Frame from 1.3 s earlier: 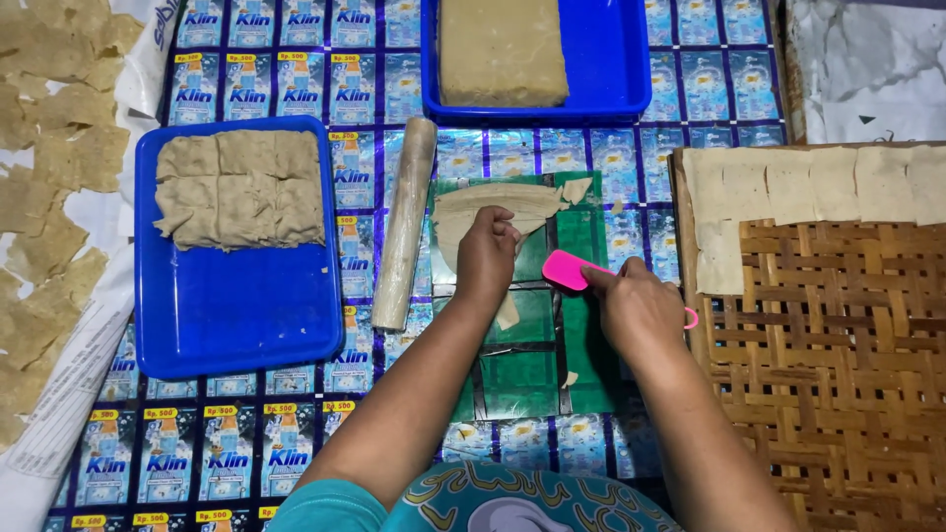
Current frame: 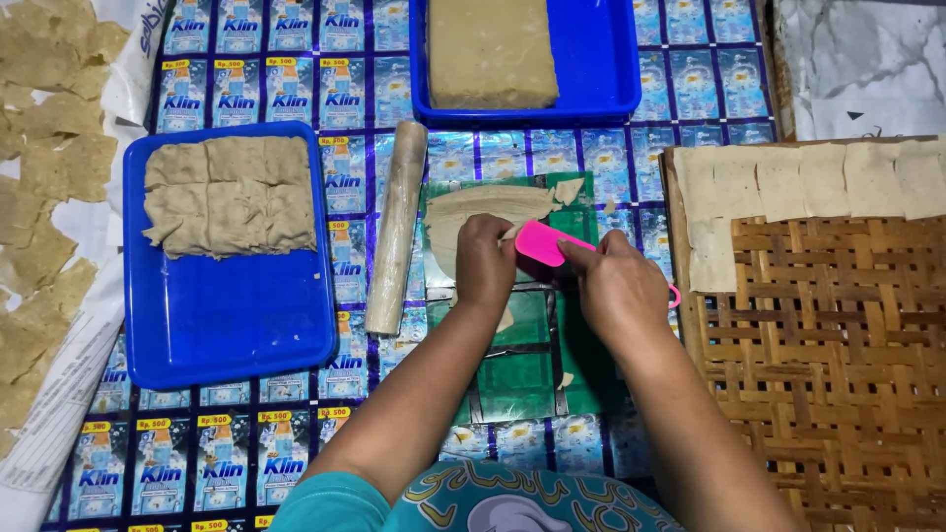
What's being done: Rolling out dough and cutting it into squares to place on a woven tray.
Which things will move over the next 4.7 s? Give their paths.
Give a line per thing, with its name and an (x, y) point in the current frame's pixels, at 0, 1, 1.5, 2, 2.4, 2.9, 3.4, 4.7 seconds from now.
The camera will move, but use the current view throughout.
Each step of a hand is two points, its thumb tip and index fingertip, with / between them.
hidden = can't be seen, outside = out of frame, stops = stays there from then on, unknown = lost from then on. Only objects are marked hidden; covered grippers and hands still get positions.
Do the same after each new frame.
thin cut dough square: (513, 233) (553, 279) (653, 344) (790, 204) (764, 234) (769, 246) (768, 251) (751, 255)
left hand: (516, 237)/(511, 233) (509, 248)/(528, 252) (610, 320)/(584, 351) (623, 353)/(623, 346) (599, 377)/(611, 383) (599, 378)/(610, 383) (597, 377)/(607, 380) (448, 300)/(447, 289)
right hand: (583, 272)/(565, 269) (590, 288)/(585, 278) (671, 332)/(667, 326) (819, 208)/(823, 190) (783, 256)/(793, 242) (786, 265)/(798, 251) (788, 268)/(808, 258) (591, 300)/(582, 277)

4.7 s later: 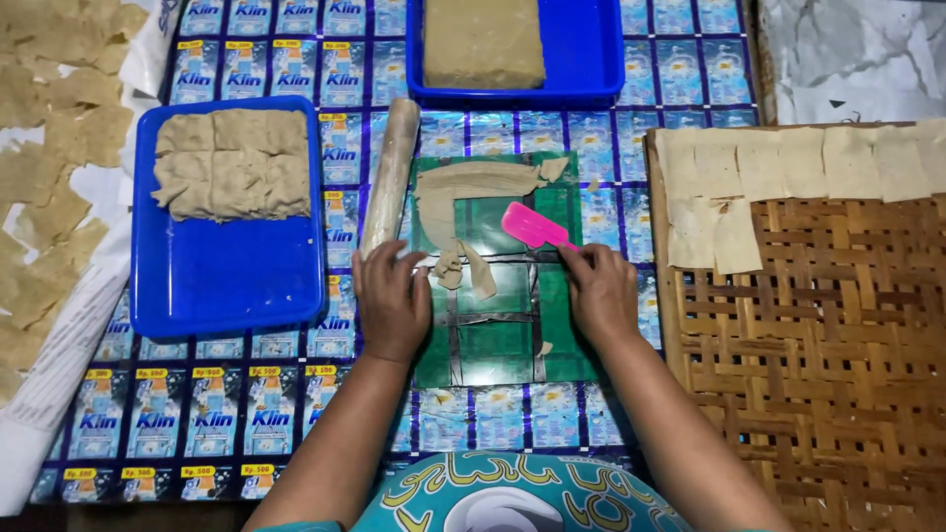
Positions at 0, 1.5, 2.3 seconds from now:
pink plastic spatula: (550, 236) (474, 218) (520, 182)
left hand: (425, 267)/(424, 257) (387, 272)/(390, 255) (389, 272)/(393, 256)
right hand: (570, 277)/(561, 254) (498, 236)/(494, 236) (530, 208)/(532, 193)

